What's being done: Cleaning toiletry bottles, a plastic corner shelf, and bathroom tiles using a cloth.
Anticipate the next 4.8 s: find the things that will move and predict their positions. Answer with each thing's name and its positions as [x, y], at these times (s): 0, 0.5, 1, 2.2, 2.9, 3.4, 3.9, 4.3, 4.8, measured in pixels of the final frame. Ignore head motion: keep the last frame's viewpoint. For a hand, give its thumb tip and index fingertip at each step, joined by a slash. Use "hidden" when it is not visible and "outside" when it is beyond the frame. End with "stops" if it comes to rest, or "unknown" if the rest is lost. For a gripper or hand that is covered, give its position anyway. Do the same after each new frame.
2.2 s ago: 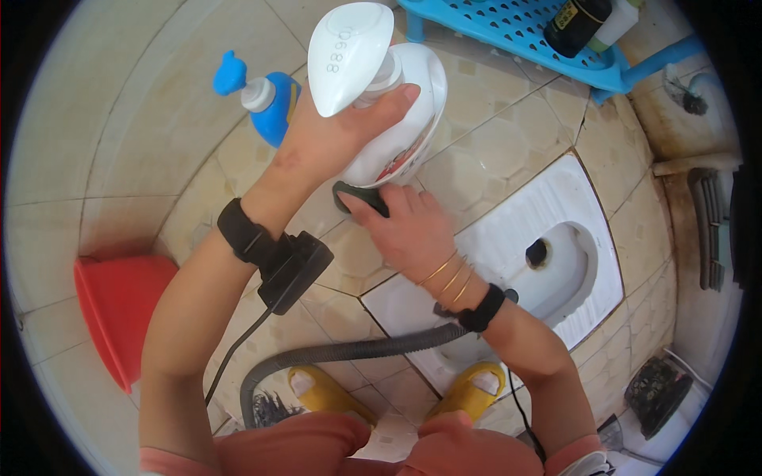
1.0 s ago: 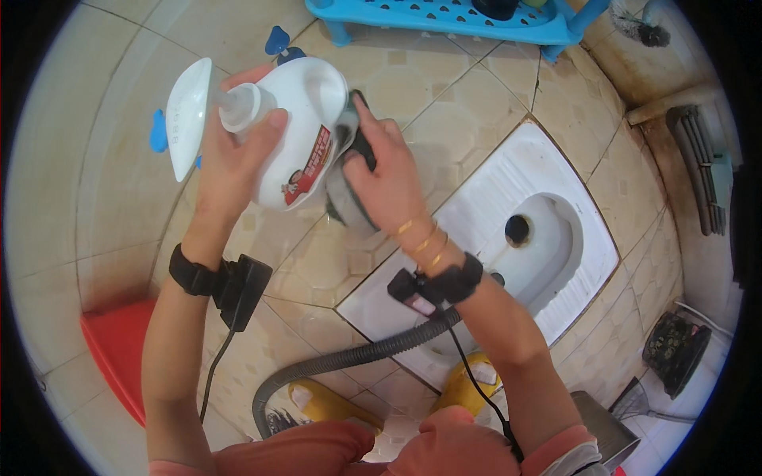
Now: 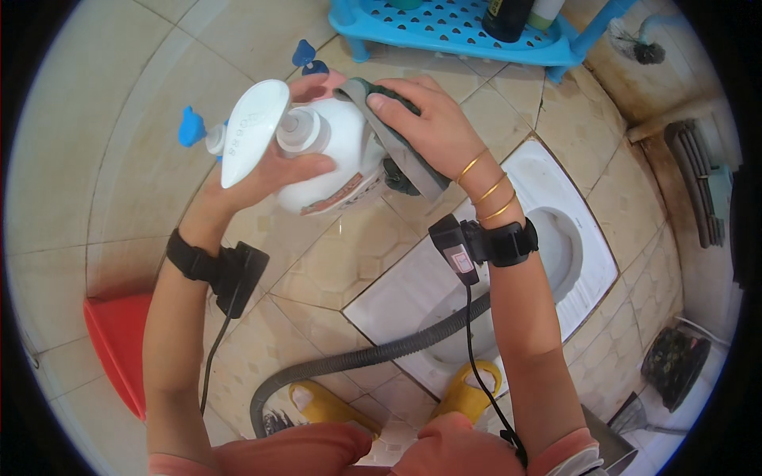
large white pump bottle: [327, 152] [309, 165] [309, 166] [314, 170] [312, 165] [323, 176] [379, 116] [361, 59] [334, 63]
green and gray cleaning cloth: [395, 140] [306, 244] [321, 222] [334, 236] [357, 211] [362, 249] [388, 208] [401, 127] [404, 43]
left hand: [332, 167]/[331, 93] [295, 180]/[281, 119] [304, 169]/[291, 116] [304, 162]/[291, 115] [306, 169]/[294, 117] [318, 186]/[299, 119] [392, 95]/[371, 63] [360, 16]/[341, 14] [319, 13]/[297, 19]
right hand: [378, 107]/[374, 84] [318, 263]/[305, 226] [346, 226]/[305, 211] [331, 254]/[338, 208] [355, 197]/[369, 151] [355, 230]/[371, 190] [389, 182]/[414, 142] [394, 94]/[397, 78] [397, 7]/[411, 14]

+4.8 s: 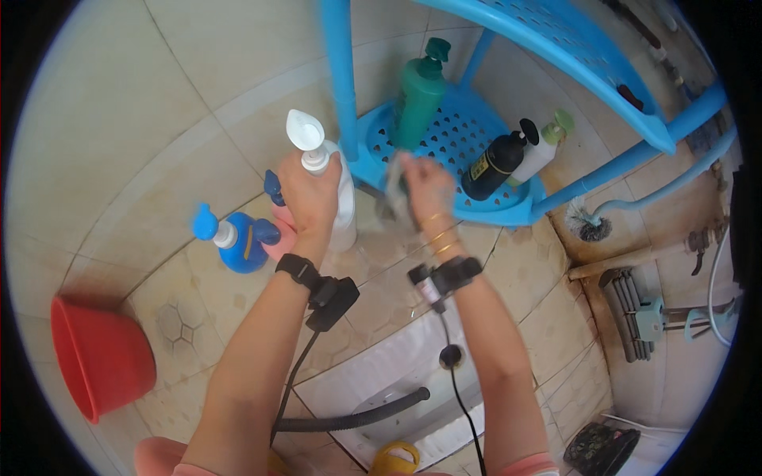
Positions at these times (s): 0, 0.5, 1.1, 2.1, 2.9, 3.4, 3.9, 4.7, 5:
green and gray cleaning cloth: [396, 196] [427, 102] [451, 84] [391, 362] [349, 313] [361, 336] [361, 327] [336, 327] [343, 326]
green pump bottle: [419, 101] [415, 112] [419, 103] [368, 317] [362, 288] [365, 306] [357, 287] [345, 277] [348, 278]
left hand: [339, 156]/[320, 153] [343, 159]/[323, 150] [344, 159]/[324, 149] [365, 340]/[365, 292] [353, 308]/[333, 282] [349, 326]/[333, 276] [346, 318]/[310, 262] [329, 322]/[292, 258] [334, 321]/[292, 256]
right hand: [402, 164]/[411, 169] [418, 65]/[461, 46] [462, 48]/[437, 49] [375, 343]/[345, 309] [362, 321]/[351, 296] [365, 316]/[354, 291] [353, 309]/[351, 291] [349, 338]/[324, 312] [351, 337]/[328, 312]

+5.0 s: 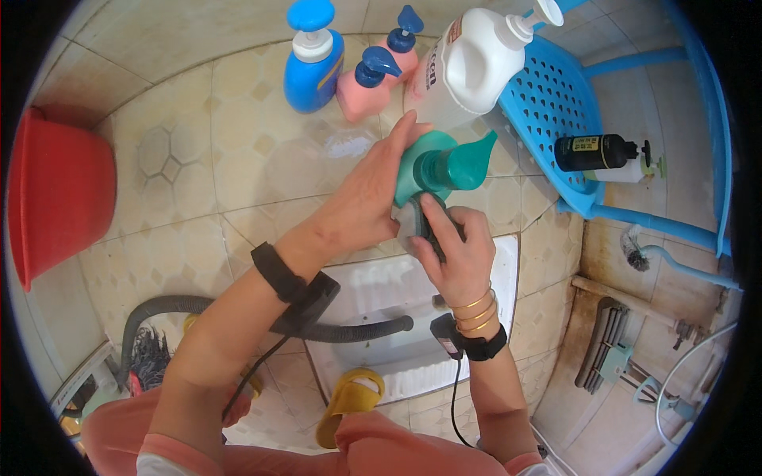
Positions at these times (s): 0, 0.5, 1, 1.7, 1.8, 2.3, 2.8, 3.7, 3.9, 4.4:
green and gray cleaning cloth: [421, 225] [432, 228] [450, 228] [439, 233] [454, 227] [435, 254] [404, 224] [340, 168] [345, 176] [371, 219]
green pump bottle: [429, 169] [437, 172] [435, 181] [427, 176] [431, 180] [421, 182] [381, 191] [335, 149] [335, 165] [356, 187]
left hand: [404, 212]/[413, 110] [416, 217]/[433, 116] [413, 213]/[441, 143] [416, 222]/[429, 132] [430, 225]/[434, 129] [428, 208]/[425, 115] [401, 216]/[395, 140] [334, 126]/[320, 113] [323, 130]/[311, 118] [363, 207]/[369, 166]
right hand: [418, 241]/[418, 200] [431, 232]/[439, 197] [460, 194]/[469, 159] [451, 185]/[465, 167] [451, 171]/[461, 166] [442, 197]/[447, 195] [416, 180]/[418, 176] [350, 175]/[371, 142] [338, 179]/[362, 140] [400, 172]/[388, 163]

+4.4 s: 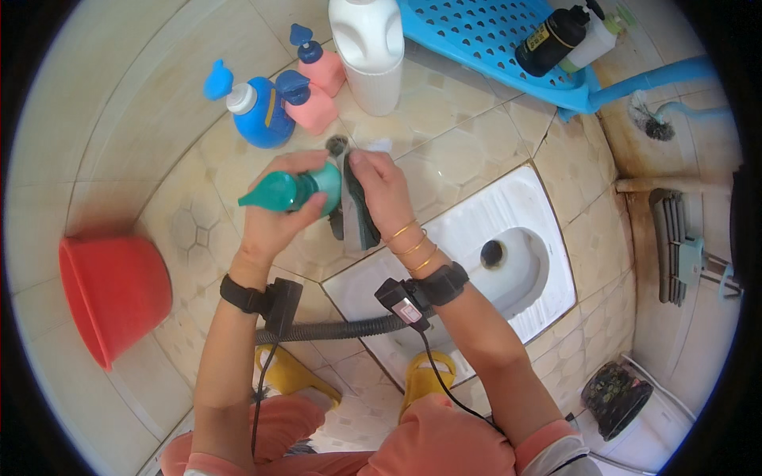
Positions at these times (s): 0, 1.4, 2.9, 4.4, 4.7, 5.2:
green and gray cleaning cloth: [355, 208] [346, 216] [294, 209] [560, 37] [561, 35] [595, 153]
green pump bottle: [313, 188] [302, 201] [254, 238] [329, 114] stops
black pump bottle: [550, 42] [550, 42] [550, 42] [544, 49] [542, 48] [502, 84]
left hand: [327, 201]/[317, 166] [315, 198]/[290, 155] [212, 241]/[212, 217] [337, 95]/[299, 65] [322, 124]/[274, 82] [268, 205]/[272, 154]
right hand: [356, 158]/[350, 154] [337, 177]/[338, 175] [291, 208]/[294, 196] [575, 6]/[593, 14] outside/[571, 3] [595, 70]/[565, 54]

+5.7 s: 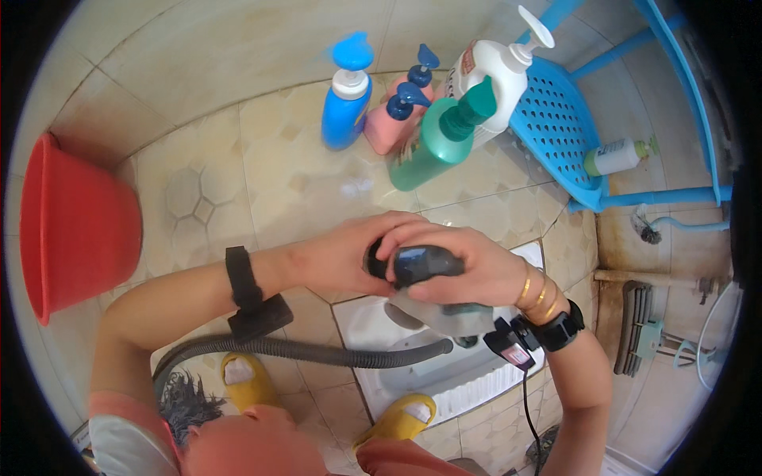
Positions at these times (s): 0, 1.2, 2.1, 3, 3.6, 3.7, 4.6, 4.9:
green and gray cleaning cloth: [446, 315] [464, 308] [444, 250] [461, 236] [416, 263] [428, 250] [438, 223] [435, 253]
black pump bottle: [391, 259] [354, 244] [376, 233] [385, 239] [394, 238] [397, 236] [404, 206] [402, 223]
left hand: [389, 293]/[425, 227] [435, 346]/[460, 267] [390, 259]/[385, 185] [391, 272]/[400, 208] [387, 268]/[398, 210] [388, 265]/[398, 206] [411, 241]/[401, 177] [413, 259]/[396, 190]
right hand: [414, 290]/[395, 260] [520, 281]/[497, 231] [419, 271]/[453, 200] [463, 226]/[476, 199] [417, 254]/[432, 209] [427, 239]/[436, 202] [437, 211]/[449, 181] [423, 241]/[440, 195]

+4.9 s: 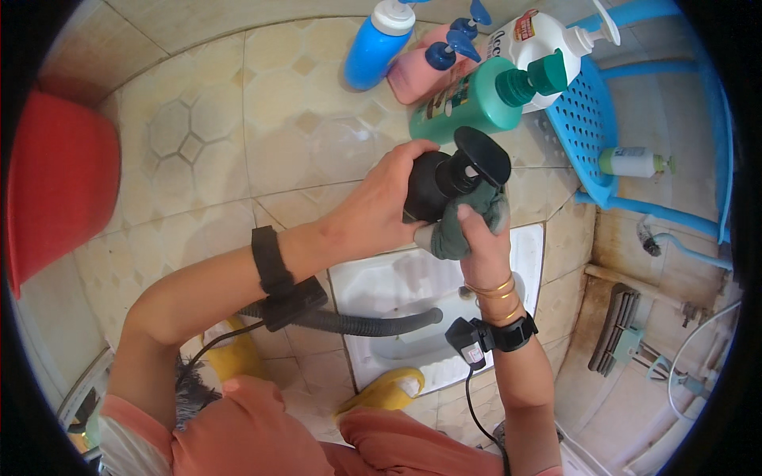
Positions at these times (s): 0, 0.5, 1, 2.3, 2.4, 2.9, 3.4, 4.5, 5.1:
green and gray cleaning cloth: [462, 224] [493, 180] [470, 206] [433, 193] [434, 193] [429, 188] [423, 190] [406, 184] [392, 167]
black pump bottle: [433, 184] [452, 223] [435, 213] [412, 153] [414, 156] [392, 172] [389, 168] [371, 154] [351, 157]
left hand: [436, 227]/[429, 147] [442, 255]/[463, 181] [417, 249]/[455, 180] [399, 184]/[417, 116] [403, 186]/[419, 121] [376, 200]/[406, 136] [376, 201]/[404, 127] [370, 190]/[382, 120] [341, 121]/[352, 89]
right hand: [453, 209]/[473, 160] [494, 196]/[481, 172] [484, 189]/[461, 172] [435, 183]/[449, 161] [436, 179]/[456, 158] [433, 173]/[438, 153] [427, 173]/[434, 152] [408, 166]/[416, 146] [397, 160]/[410, 124]

